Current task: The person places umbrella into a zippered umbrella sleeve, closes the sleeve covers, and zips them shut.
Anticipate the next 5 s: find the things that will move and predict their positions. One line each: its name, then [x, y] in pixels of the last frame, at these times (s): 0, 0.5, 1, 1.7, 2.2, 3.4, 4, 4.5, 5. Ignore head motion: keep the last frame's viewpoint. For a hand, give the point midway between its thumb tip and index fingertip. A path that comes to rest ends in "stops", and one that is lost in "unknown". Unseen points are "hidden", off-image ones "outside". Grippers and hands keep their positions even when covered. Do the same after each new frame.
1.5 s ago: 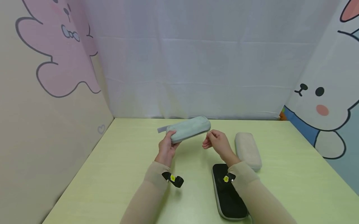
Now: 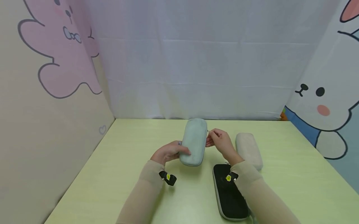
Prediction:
light blue zippered umbrella case: [194, 142] [192, 144] [192, 144] [193, 141] [191, 140] [184, 133] [182, 131] stops
left hand: [191, 149] [191, 145] [189, 143] [188, 139] [187, 139] [179, 132] stops
right hand: [208, 134] [205, 135] [205, 136] [205, 139] [204, 140] [203, 142] [202, 142] [200, 142] [202, 139]

